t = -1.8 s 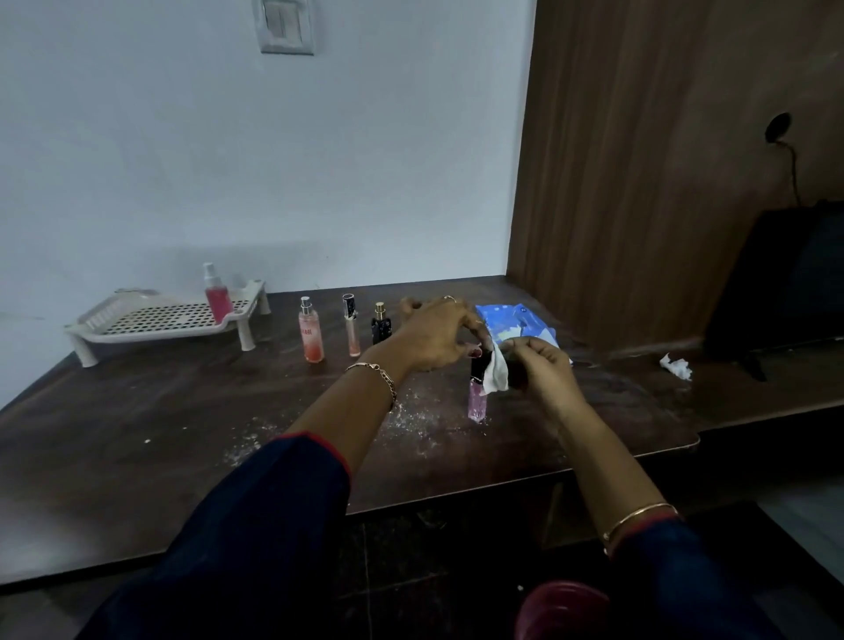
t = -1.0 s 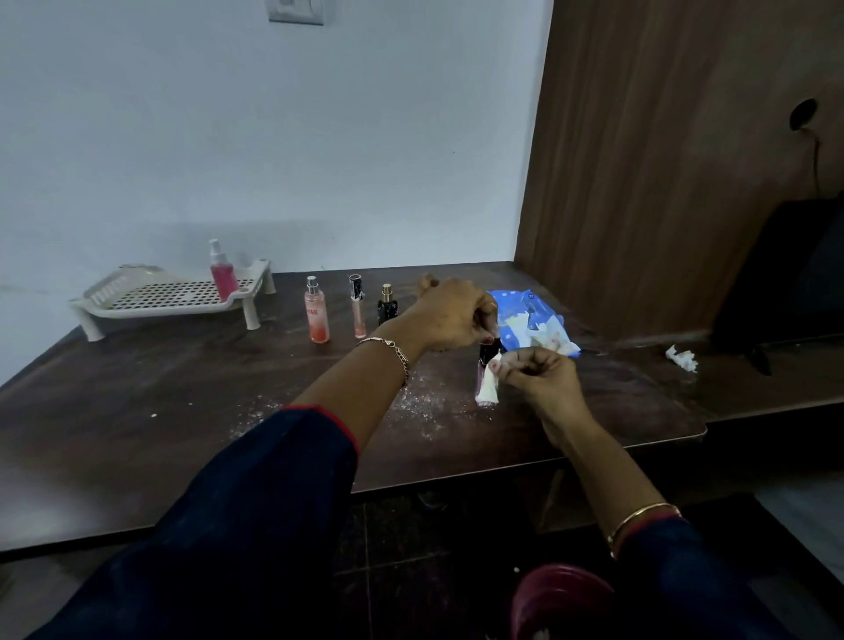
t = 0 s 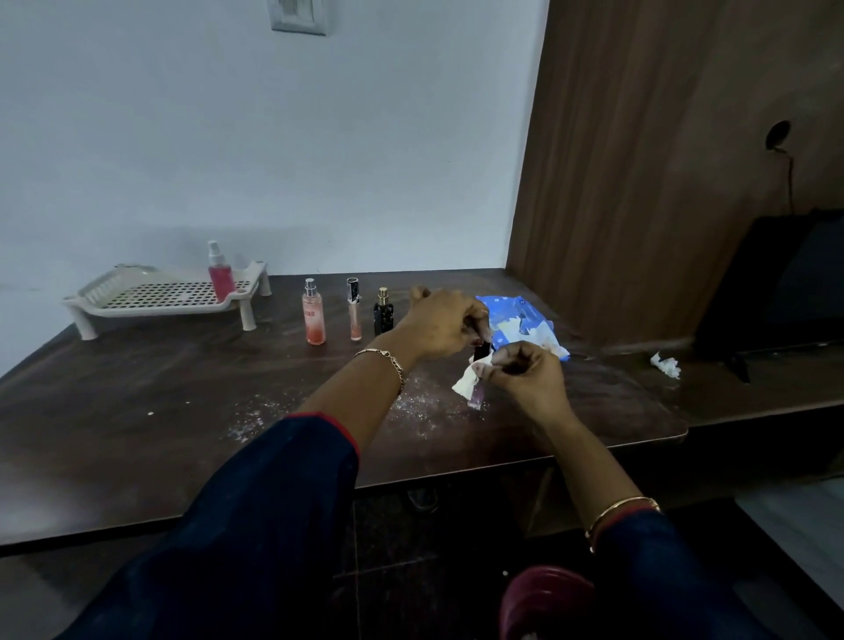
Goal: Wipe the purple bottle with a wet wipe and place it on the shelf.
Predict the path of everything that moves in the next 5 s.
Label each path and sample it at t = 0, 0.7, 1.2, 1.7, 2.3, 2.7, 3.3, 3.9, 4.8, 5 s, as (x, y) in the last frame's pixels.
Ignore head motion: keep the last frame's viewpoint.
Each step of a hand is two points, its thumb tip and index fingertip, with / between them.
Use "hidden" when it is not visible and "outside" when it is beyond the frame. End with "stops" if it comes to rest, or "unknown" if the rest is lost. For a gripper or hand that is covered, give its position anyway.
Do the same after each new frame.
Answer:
purple bottle with black cap: (479, 375) (482, 376) (482, 378) (485, 369) (485, 369) (482, 363) (481, 377) (460, 381) (410, 423) (432, 424)
white wet wipe: (470, 379) (478, 371) (477, 356) (478, 400) (481, 393) (478, 385) (484, 371) (518, 388) (419, 420) (456, 406)
left hand: (472, 341)/(484, 345) (494, 313)/(480, 334) (488, 292)/(488, 343) (503, 322)/(504, 339) (503, 328)/(492, 343) (502, 324)/(481, 346) (498, 327)/(474, 353) (451, 366)/(454, 345) (408, 432)/(404, 425) (412, 427)/(404, 411)
right hand: (477, 369)/(496, 364) (491, 363)/(511, 371) (490, 347)/(497, 354) (492, 390)/(501, 388) (492, 389)/(497, 376) (487, 379)/(493, 368) (488, 366)/(491, 357) (533, 383)/(534, 379) (424, 424)/(423, 429) (464, 418)/(460, 412)

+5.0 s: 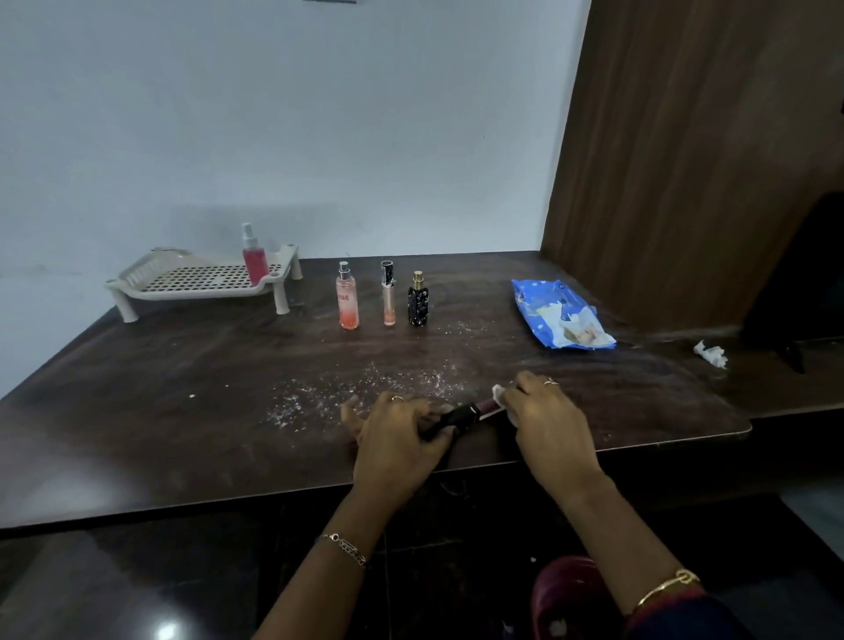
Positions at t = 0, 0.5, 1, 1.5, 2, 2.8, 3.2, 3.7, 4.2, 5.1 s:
purple bottle with black cap: (475, 413) (463, 414) (472, 413) (457, 413) (457, 414) (475, 411) (459, 414) (477, 410) (447, 425) (469, 419)
white wet wipe: (498, 395) (472, 404) (498, 419) (480, 418) (470, 408) (522, 399) (477, 416) (539, 383) (469, 431) (489, 419)
left hand: (454, 416)/(446, 400) (454, 420)/(445, 401) (452, 417)/(443, 399) (453, 417)/(445, 398) (456, 418)/(448, 402) (455, 415)/(444, 401) (456, 415)/(448, 401) (449, 402)/(437, 414) (464, 425)/(448, 424) (465, 427)/(453, 416)
right hand: (507, 407)/(502, 401) (485, 412)/(478, 408) (495, 417)/(499, 416) (474, 414)/(481, 420) (478, 417)/(472, 411) (534, 376)/(533, 377) (480, 405)/(485, 418) (554, 375)/(547, 371) (477, 424)/(462, 419) (500, 418)/(491, 414)

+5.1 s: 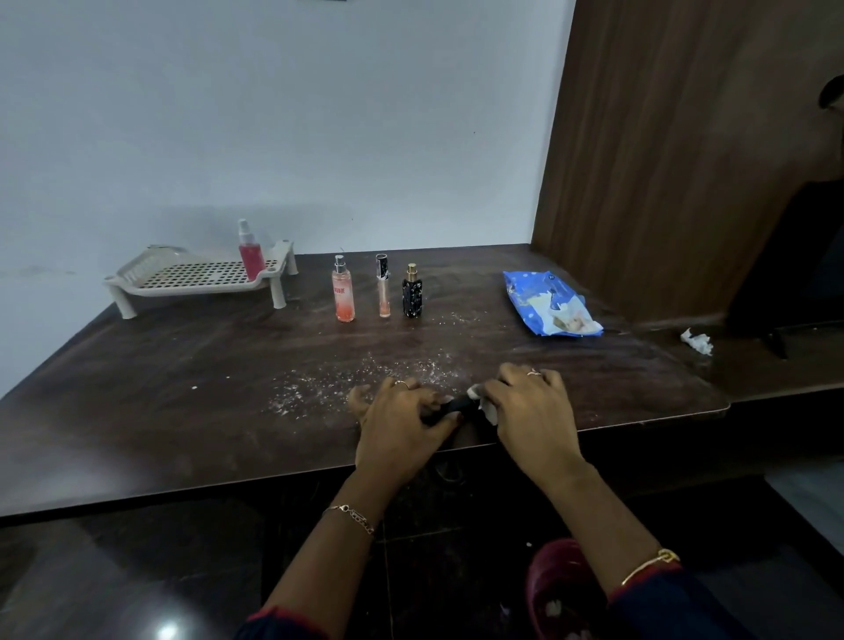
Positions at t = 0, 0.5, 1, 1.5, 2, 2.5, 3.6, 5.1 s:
purple bottle with black cap: (464, 402) (475, 400) (446, 404) (470, 396) (471, 394) (469, 397) (488, 409) (481, 411)
white wet wipe: (483, 402) (530, 393) (460, 413) (503, 387) (455, 412) (516, 382) (517, 395) hidden
left hand: (460, 409)/(449, 400) (455, 401)/(449, 391) (458, 407)/(441, 403) (459, 408)/(440, 416) (446, 405)/(438, 408) (455, 404)/(437, 407) (485, 417)/(459, 403) (479, 414)/(461, 407)
right hand: (493, 401)/(484, 398) (549, 389)/(538, 383) (466, 401)/(464, 404) (515, 392)/(503, 386) (462, 424)/(449, 405) (523, 384)/(511, 379) (529, 393)/(513, 384) (504, 405)/(495, 408)

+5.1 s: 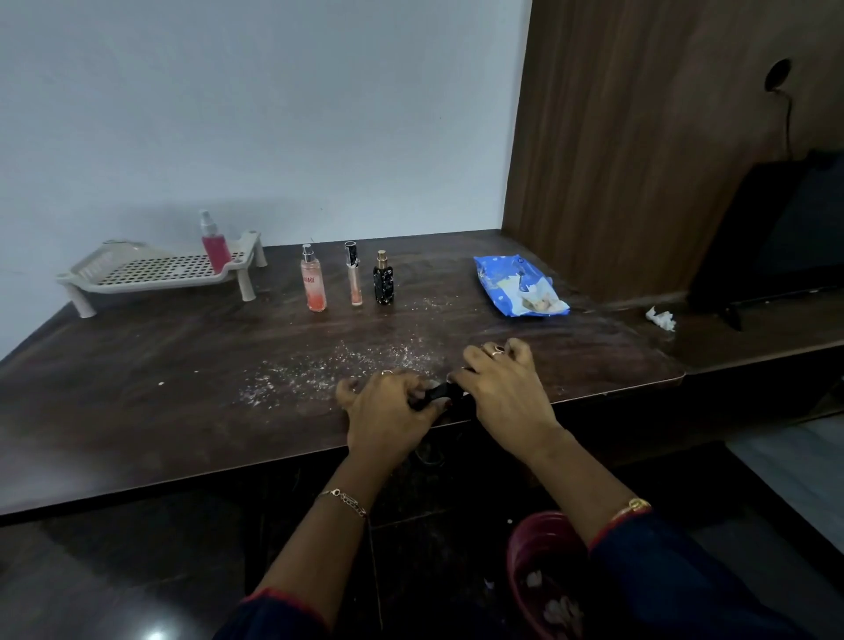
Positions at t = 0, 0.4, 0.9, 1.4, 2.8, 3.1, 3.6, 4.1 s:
purple bottle with black cap: (451, 391) (449, 391) (458, 388) (440, 393) (455, 383) (451, 381) (451, 381) (440, 363)
white wet wipe: hidden (465, 382) (533, 361) hidden (517, 371) (500, 363) (474, 365) (462, 344)
left hand: (449, 394)/(432, 389) (450, 395)/(432, 387) (449, 399)/(433, 391) (445, 396)/(433, 391) (445, 387)/(434, 383) (445, 386)/(427, 375) (447, 395)/(430, 385) (424, 374)/(416, 372)
right hand: (473, 383)/(465, 387) (486, 396)/(469, 384) (546, 362)/(526, 348) (468, 394)/(447, 391) (527, 369)/(516, 354) (510, 365)/(497, 351) (489, 377)/(478, 373) (484, 356)/(462, 346)

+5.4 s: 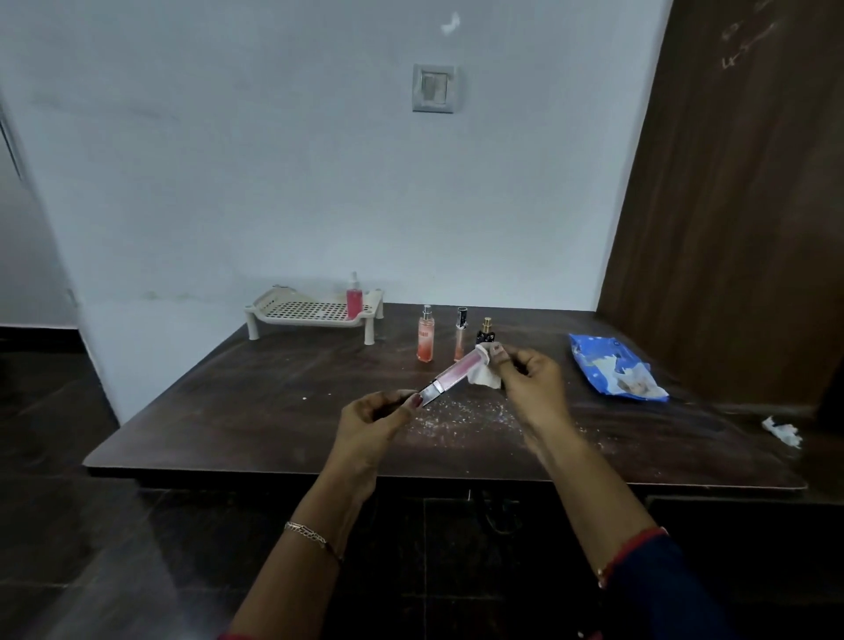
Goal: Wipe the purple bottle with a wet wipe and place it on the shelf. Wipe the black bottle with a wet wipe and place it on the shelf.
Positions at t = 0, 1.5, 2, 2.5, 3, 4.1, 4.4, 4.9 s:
purple bottle with black cap: (438, 387) (332, 297) stops
white wet wipe: (484, 369) (369, 337) (370, 343) (370, 345) (370, 342) (516, 350) (518, 348) (534, 343)
black bottle with gold top: (485, 337) (485, 337) (485, 337) (485, 337) (485, 337) (485, 337) (486, 346) (502, 356)
left hand: (420, 400)/(420, 394) (320, 282)/(328, 278) (326, 279)/(336, 275) (331, 281)/(339, 274) (326, 271)/(332, 253) (485, 315)/(495, 300) (486, 322)/(493, 316) (498, 330)/(501, 325)
right hand: (489, 354)/(482, 346) (363, 335)/(371, 326) (366, 340)/(371, 331) (362, 344)/(369, 335) (364, 343)/(369, 331) (508, 348)/(516, 349) (511, 350)/(526, 343) (528, 347)/(535, 344)

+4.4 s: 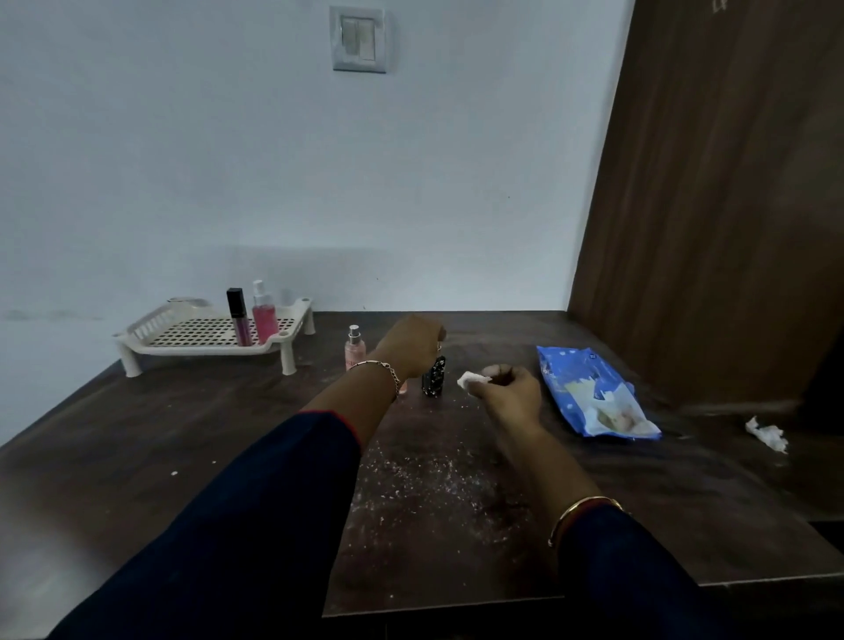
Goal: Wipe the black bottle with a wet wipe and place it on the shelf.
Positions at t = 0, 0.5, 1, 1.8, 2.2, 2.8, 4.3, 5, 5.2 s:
white wet wipe: (471, 381) (490, 376) (508, 458) (463, 503) (450, 518) (504, 467) (452, 521) (440, 488) (454, 517)
black bottle with gold top: (434, 373) (451, 391) (463, 465) (457, 477) (456, 473) (457, 477) (451, 469) stops
left hand: (430, 346)/(440, 335) (443, 361)/(448, 353) (458, 433)/(467, 418) (463, 444)/(460, 432) (465, 444)/(462, 430) (447, 443)/(456, 433) (448, 446)/(449, 430) (440, 439)/(439, 424) (441, 438)/(441, 425)
right hand: (462, 383)/(481, 374) (483, 382)/(492, 379) (512, 464)/(528, 479) (481, 511)/(477, 503) (474, 523)/(469, 520) (532, 473)/(533, 475) (459, 530)/(454, 517) (453, 499)/(447, 486) (470, 532)/(459, 523)

